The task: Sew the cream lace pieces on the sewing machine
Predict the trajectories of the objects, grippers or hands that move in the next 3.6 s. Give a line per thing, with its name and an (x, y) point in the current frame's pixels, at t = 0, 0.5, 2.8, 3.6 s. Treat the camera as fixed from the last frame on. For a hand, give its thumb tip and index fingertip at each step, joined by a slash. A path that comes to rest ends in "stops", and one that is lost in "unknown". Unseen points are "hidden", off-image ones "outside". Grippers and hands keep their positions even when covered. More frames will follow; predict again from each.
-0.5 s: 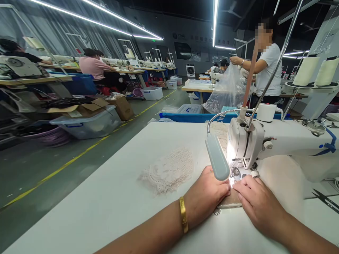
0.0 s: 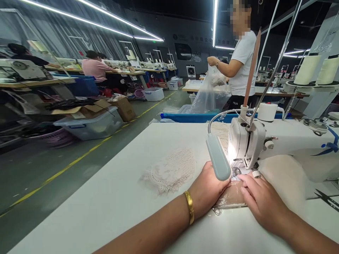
cream lace piece: (231, 176) (231, 175) (232, 228) (221, 229)
left hand: (229, 179)/(230, 186) (227, 174)/(228, 180) outside (208, 220)/(207, 221)

